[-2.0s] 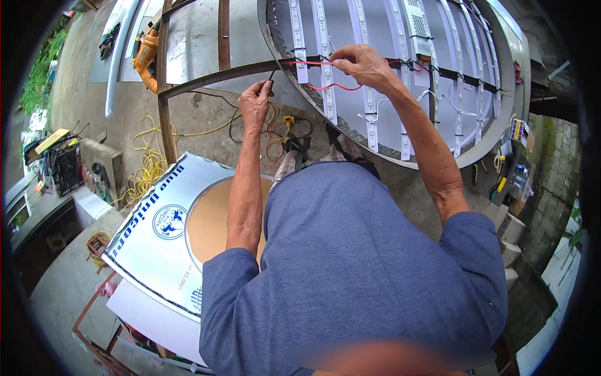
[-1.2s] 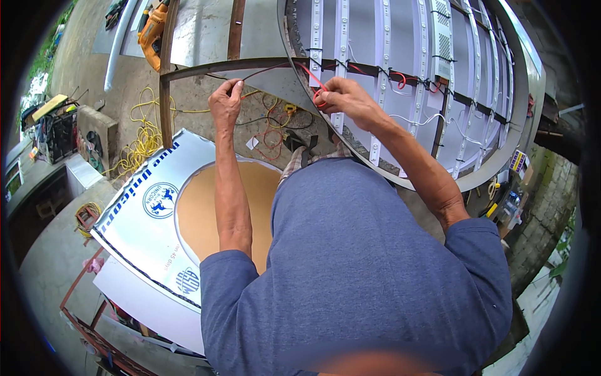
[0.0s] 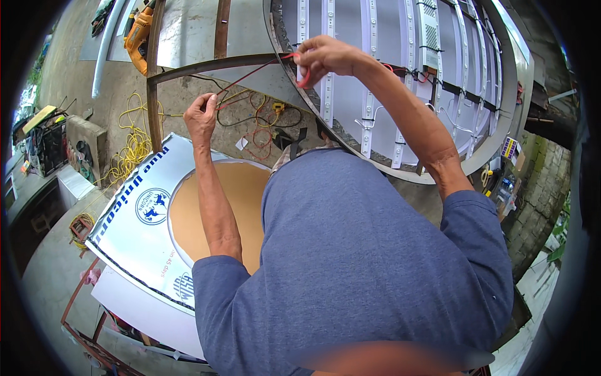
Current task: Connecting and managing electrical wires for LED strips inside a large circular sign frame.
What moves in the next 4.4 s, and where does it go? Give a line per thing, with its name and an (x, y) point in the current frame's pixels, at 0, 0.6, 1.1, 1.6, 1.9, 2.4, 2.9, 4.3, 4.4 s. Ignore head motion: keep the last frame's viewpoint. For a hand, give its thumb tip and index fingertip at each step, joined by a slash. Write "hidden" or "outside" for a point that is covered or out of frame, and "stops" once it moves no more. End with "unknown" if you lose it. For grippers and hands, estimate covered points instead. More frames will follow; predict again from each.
red and black electrical wire: (272, 62) (273, 62) (283, 57) (278, 59) (269, 63) (269, 62) (258, 68) (250, 71) (249, 70)
left hand: (213, 94)/(213, 95) (218, 104)/(214, 103) (268, 66)/(266, 66) (239, 77)/(238, 79) (239, 78)/(238, 80) (238, 80)/(237, 81) (238, 82)/(237, 82) (218, 89)/(219, 89) (215, 89)/(216, 89)
right hand: (296, 57)/(298, 62) (298, 45)/(300, 47) (297, 51)/(292, 48) (298, 59)/(295, 52) (290, 71)/(286, 60) (291, 49)/(286, 44) (293, 55)/(286, 52) (287, 63)/(288, 57) (287, 63)/(287, 56)

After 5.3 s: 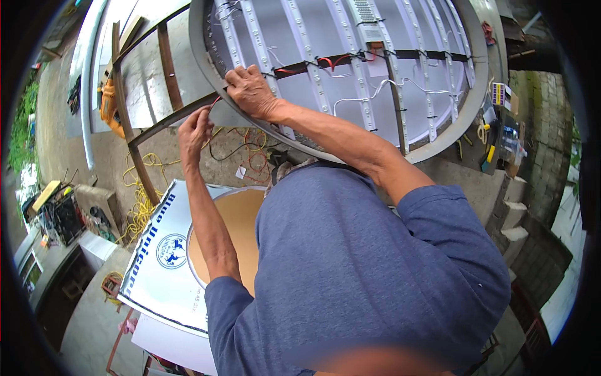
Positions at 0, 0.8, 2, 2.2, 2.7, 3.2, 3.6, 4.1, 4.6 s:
left hand: (206, 114)/(207, 111) (196, 121)/(197, 122) (197, 119)/(199, 117) (210, 115)/(212, 108) (211, 106)/(214, 108) (210, 110)/(209, 111) (212, 109)/(211, 112) (210, 108)/(211, 108) (215, 111)/(216, 107)
right hand: (234, 94)/(235, 92) (329, 65)/(329, 62) (330, 76)/(325, 63) (331, 77)/(325, 63) (331, 76)/(325, 64) (332, 77)/(326, 69) (331, 77)/(325, 69) (322, 95)/(316, 88) (319, 97)/(314, 91)

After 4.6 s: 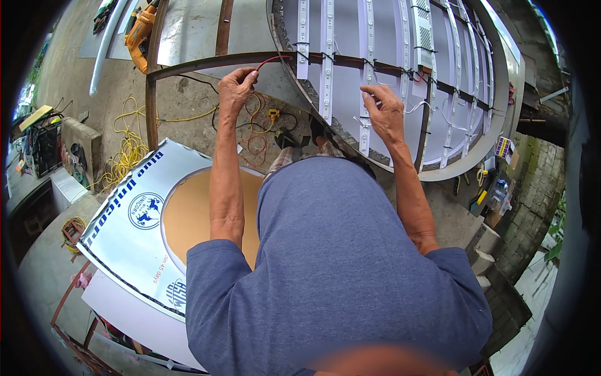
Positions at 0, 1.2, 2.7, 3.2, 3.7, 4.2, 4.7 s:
red and black electrical wire: (267, 61) (266, 57) (325, 190) (327, 195) (289, 186) (290, 196) (315, 201)
left hand: (255, 72)/(256, 70) (254, 61)/(248, 64) (284, 98)/(265, 83) (299, 75)/(297, 74) (328, 221)/(331, 217) (148, 151)/(147, 145) (345, 249)/(359, 235)
right hand: (366, 95)/(363, 88) (360, 77)/(357, 73) (354, 216)/(353, 217) (357, 227)/(357, 224) (346, 228)/(343, 230) (424, 247)/(422, 244) (349, 242)/(346, 239)

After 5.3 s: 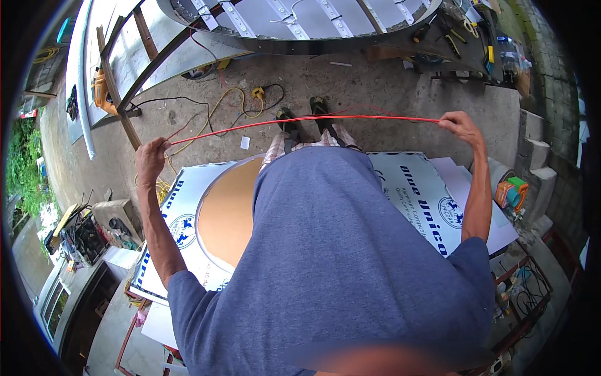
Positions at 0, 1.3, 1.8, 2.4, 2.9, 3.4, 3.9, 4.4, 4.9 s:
red and black electrical wire: (305, 118) (207, 64) (233, 48) (212, 66) (223, 93) (203, 59) (189, 67) (190, 37) (195, 52)
left hand: (169, 142)/(167, 142) (311, 121)/(315, 114) (233, 65)/(229, 62) (214, 74)/(223, 76) (215, 82)/(224, 65) (155, 55)/(166, 68) (177, 47)/(193, 55) (154, 33)/(156, 46) (191, 48)/(204, 51)
right hand: (441, 122)/(442, 126) (248, 81)/(245, 60) (222, 71)/(228, 47) (224, 87)/(226, 89) (235, 110)/(232, 103) (282, 93)/(281, 90) (201, 105)/(209, 107) (230, 59)/(237, 64) (200, 81)/(207, 81)

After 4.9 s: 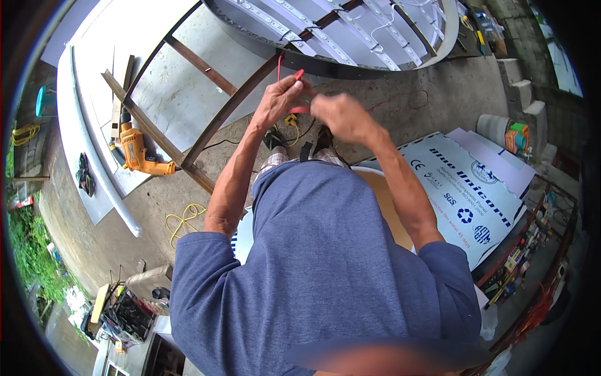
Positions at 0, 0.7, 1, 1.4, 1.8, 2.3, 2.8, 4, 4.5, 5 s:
red and black electrical wire: (298, 83) (269, 73) (278, 76) (302, 83) (288, 69) (293, 85) (284, 78) (277, 67) (291, 87) (271, 72)
left hand: (295, 78)/(305, 81) (260, 71)/(274, 65) (255, 53)/(265, 52) (301, 81)/(301, 94) (269, 53)/(285, 57) (294, 70)/(306, 73) (267, 60)/(265, 79) (247, 51)/(264, 48) (294, 79)/(296, 91) (241, 53)/(251, 57)
right hand: (317, 114)/(320, 113) (343, 88)/(340, 104) (322, 111)/(325, 115) (314, 86)/(324, 88) (330, 119)/(333, 123) (308, 126)/(316, 125) (350, 92)/(351, 94) (335, 134)/(338, 134) (324, 72)/(330, 76) (334, 133)/(338, 136)

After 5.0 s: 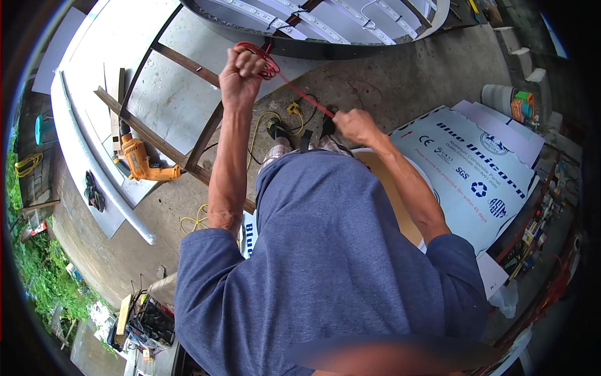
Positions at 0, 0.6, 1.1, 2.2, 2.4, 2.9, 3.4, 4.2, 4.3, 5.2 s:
red and black electrical wire: (263, 62) (288, 76) (278, 73) (283, 65) (287, 75) (256, 58) (286, 76) (276, 73) (285, 80) (289, 77)
left hand: (229, 47)/(239, 50) (277, 60)/(279, 73) (253, 52)/(265, 60) (288, 62)/(292, 71) (291, 67)/(293, 79) (221, 47)/(235, 46) (287, 63)/(289, 77) (280, 60)/(283, 72) (287, 65)/(289, 78) (287, 64)/(293, 79)
right hand: (336, 116)/(341, 118) (316, 62)/(321, 66) (369, 73)/(369, 79) (311, 105)/(318, 105) (318, 55)/(325, 56) (334, 110)/(337, 112) (313, 51)/(316, 50) (302, 102)/(309, 98) (302, 72)/(310, 69) (301, 62)/(309, 60)

